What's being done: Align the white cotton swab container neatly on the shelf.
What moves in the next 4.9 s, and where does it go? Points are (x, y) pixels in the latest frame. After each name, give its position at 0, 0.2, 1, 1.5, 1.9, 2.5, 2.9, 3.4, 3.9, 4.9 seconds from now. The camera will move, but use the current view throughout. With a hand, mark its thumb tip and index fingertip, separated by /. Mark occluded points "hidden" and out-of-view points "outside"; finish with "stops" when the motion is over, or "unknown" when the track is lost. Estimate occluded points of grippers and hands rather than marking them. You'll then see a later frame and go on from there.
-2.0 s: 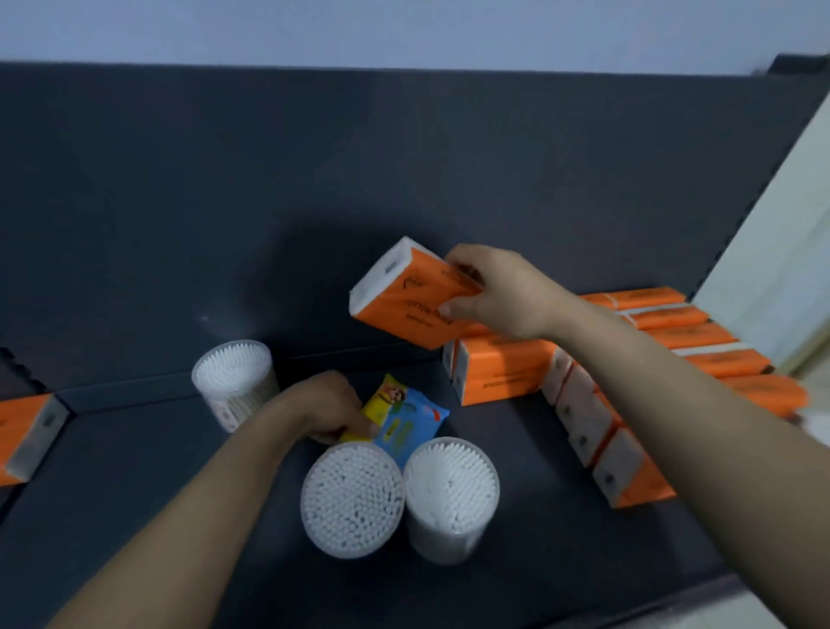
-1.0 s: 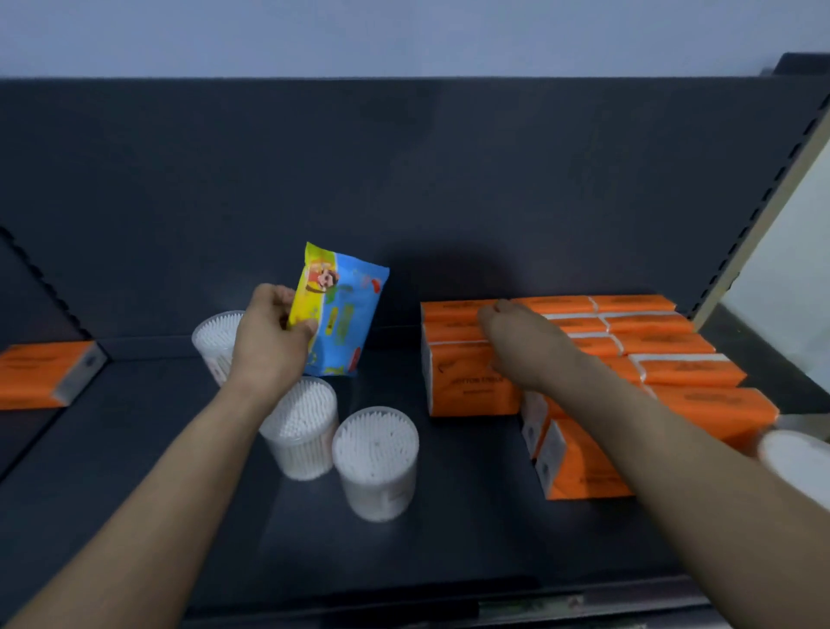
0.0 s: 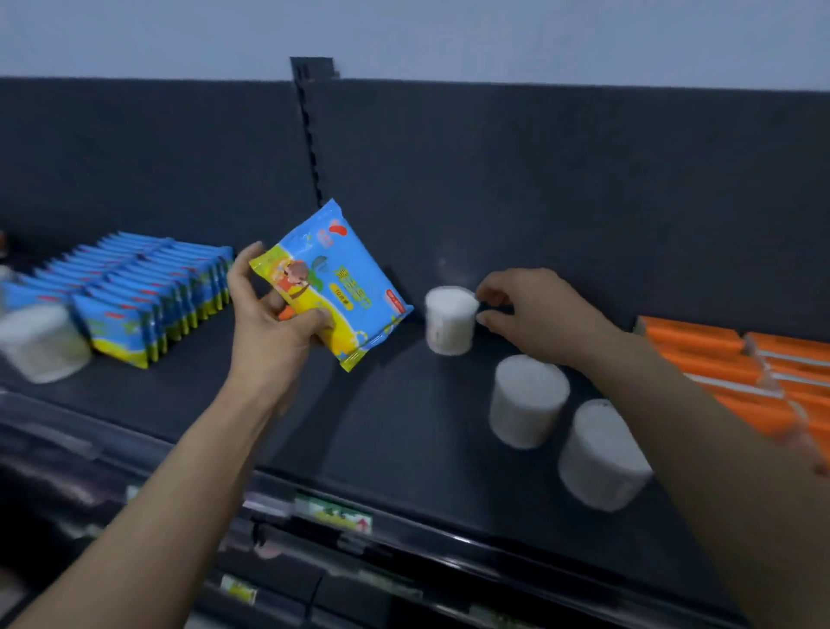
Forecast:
blue and yellow wet wipes pack: (332, 284) (188, 302) outside outside outside outside (12, 315) outside stops
left hand: (329, 318)/(278, 249) (195, 330)/(135, 275) outside outside outside outside (10, 309)/(9, 281) outside outside outside
right hand: (478, 310)/(475, 296) (332, 308)/(336, 299) outside outside outside (32, 249)/(42, 244) (34, 245)/(40, 239) outside outside outside

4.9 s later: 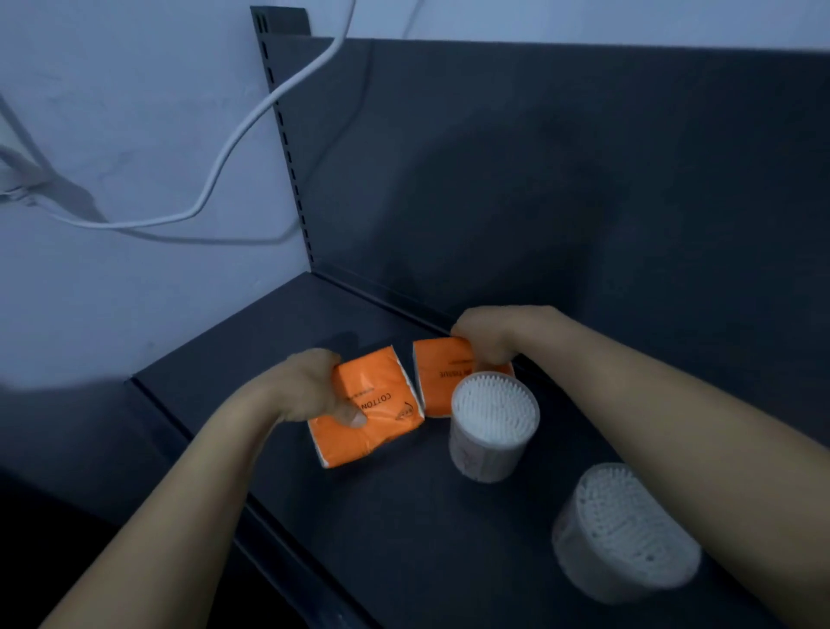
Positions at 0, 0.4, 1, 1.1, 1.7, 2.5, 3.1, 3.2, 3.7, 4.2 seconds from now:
orange cotton tissue pack: (366, 406) (358, 379) outside outside hidden hidden hidden hidden hidden hidden
orange cotton tissue pack: (456, 370) (469, 327) outside outside hidden hidden hidden hidden hidden hidden
left hand: (369, 428)/(352, 380) (345, 383)/(313, 346) outside/(743, 432) outside unknown
right hand: (469, 381)/(467, 357) (493, 330)/(489, 298) outside outside unknown

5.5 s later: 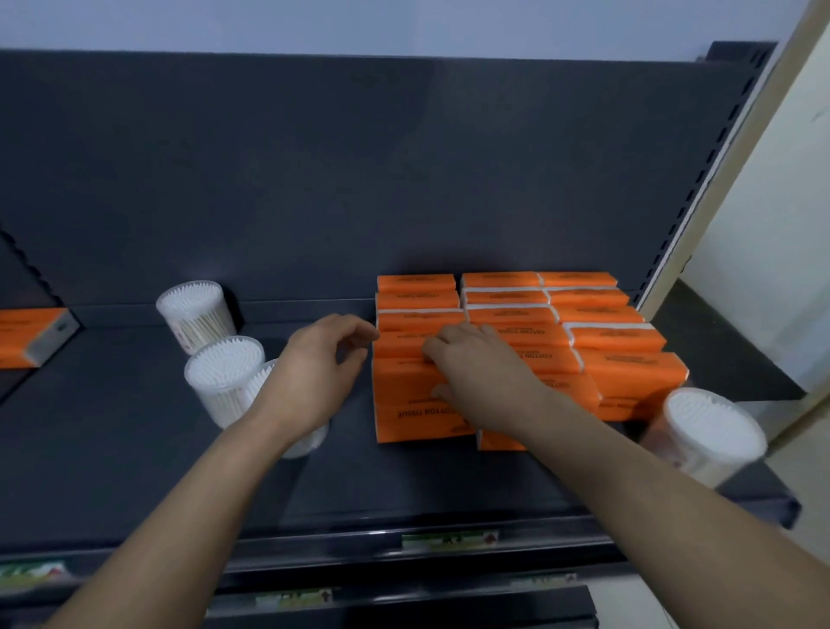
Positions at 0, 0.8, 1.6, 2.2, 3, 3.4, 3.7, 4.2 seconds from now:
orange cotton tissue pack: (423, 397) (399, 409) stops
orange cotton tissue pack: (32, 337) (32, 337) (32, 337) (32, 337) (7, 366) outside outside outside
left hand: (359, 345)/(381, 333) (216, 398)/(241, 379) outside outside outside outside outside outside
right hand: (427, 379)/(415, 345) (327, 365)/(321, 334) outside outside outside/(14, 328) outside outside outside

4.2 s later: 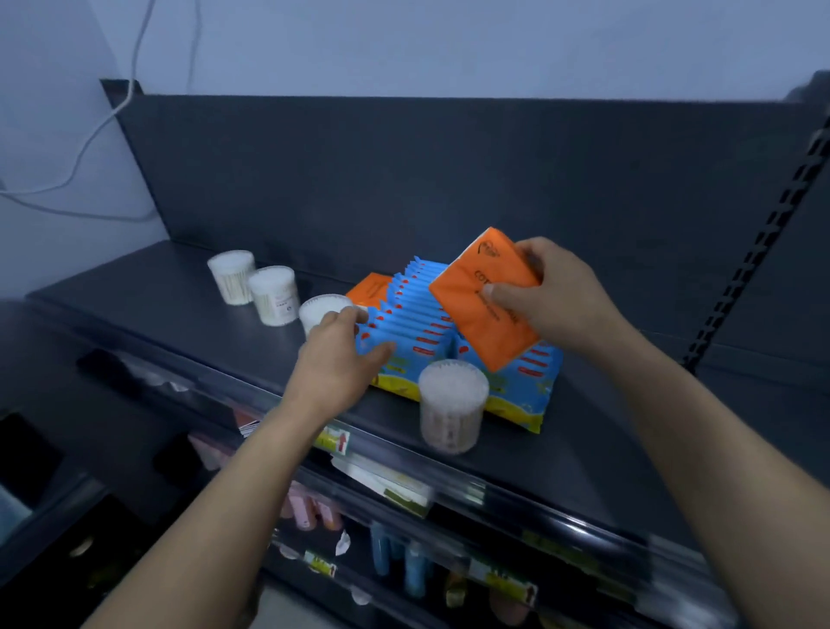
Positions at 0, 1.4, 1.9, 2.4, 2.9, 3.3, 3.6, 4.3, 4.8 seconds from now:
orange cotton tissue pack: (490, 297) (431, 244) (655, 313) outside hidden hidden hidden hidden hidden
orange cotton tissue pack: (370, 291) (362, 260) (546, 257) outside hidden outside hidden hidden hidden
left hand: (392, 337)/(368, 311) (365, 267)/(355, 255) (554, 255)/(530, 241) outside unknown
right hand: (481, 283)/(500, 251) (426, 241)/(437, 224) (650, 298)/(689, 276) outside unknown

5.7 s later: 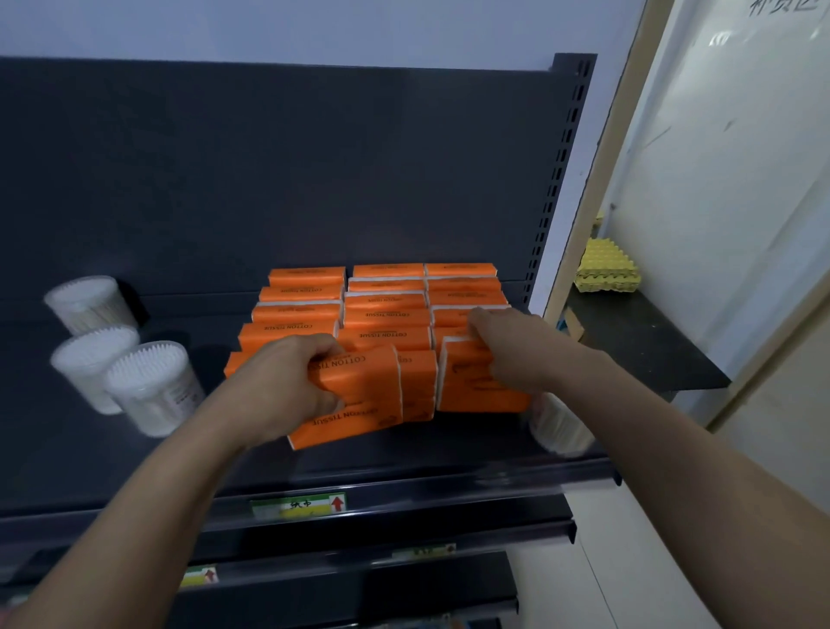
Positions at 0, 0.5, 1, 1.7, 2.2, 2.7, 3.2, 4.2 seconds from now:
orange cotton tissue pack: (346, 396) (280, 399) (284, 391) (289, 389) (276, 391) stops
round cotton swab container: (156, 386) (156, 386) (156, 386) (156, 386) (156, 386) (156, 386) (156, 386) outside
round cotton swab container: (562, 423) (562, 423) (562, 423) (562, 423) (567, 407) (590, 367) (301, 304) (88, 301)
left hand: (349, 405)/(355, 366) (264, 404)/(280, 356) (276, 394)/(246, 336) (297, 402)/(263, 338) (413, 367)/(404, 332) (458, 391)/(459, 362) (193, 383)/(192, 358) outside
right hand: (488, 358)/(474, 338) (472, 360)/(461, 346) (463, 363)/(455, 344) (475, 366)/(458, 347) (539, 384)/(570, 342) (573, 356)/(601, 317) (257, 292)/(306, 223) (37, 257)/(94, 247)

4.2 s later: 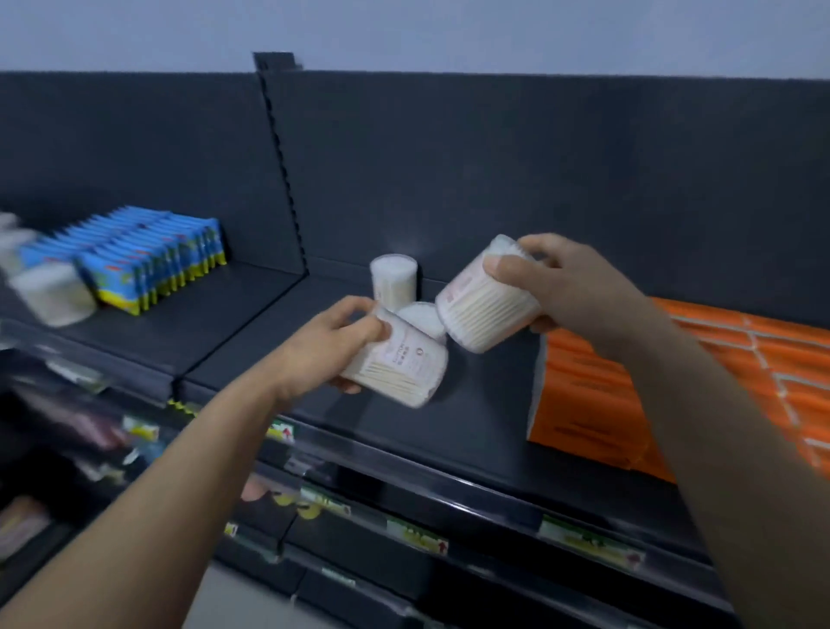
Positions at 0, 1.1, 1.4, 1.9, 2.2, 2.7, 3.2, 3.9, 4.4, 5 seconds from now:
round cotton swab container: (396, 358) (263, 344) (254, 349) stops
round cotton swab container: (421, 322) (421, 322) (421, 322) (421, 322) (421, 322) (402, 333) (418, 339) (350, 315) (326, 310) (312, 308)
round cotton swab container: (394, 281) (394, 281) (394, 281) (394, 281) (394, 281) (394, 281) (393, 282) (311, 304) (297, 307) (295, 306)
round cotton swab container: (490, 294) (310, 352) (298, 354) (299, 359) (304, 367) (311, 367) stops
left hand: (391, 329)/(396, 321) (244, 340)/(277, 296) (233, 355)/(282, 305) (235, 359)/(286, 309) (238, 357)/(290, 311) (297, 285)/(306, 274) (390, 280)/(402, 250) (335, 281)/(323, 275) (312, 287)/(302, 287) (299, 295)/(312, 279)
right hand: (489, 253)/(500, 246) (299, 356)/(319, 298) (300, 369)/(296, 303) (285, 369)/(302, 309) (281, 377)/(316, 314) (372, 308)/(409, 283) (377, 326)/(436, 297) (345, 276)/(370, 307) (322, 301)/(363, 285) (317, 317)/(357, 282)

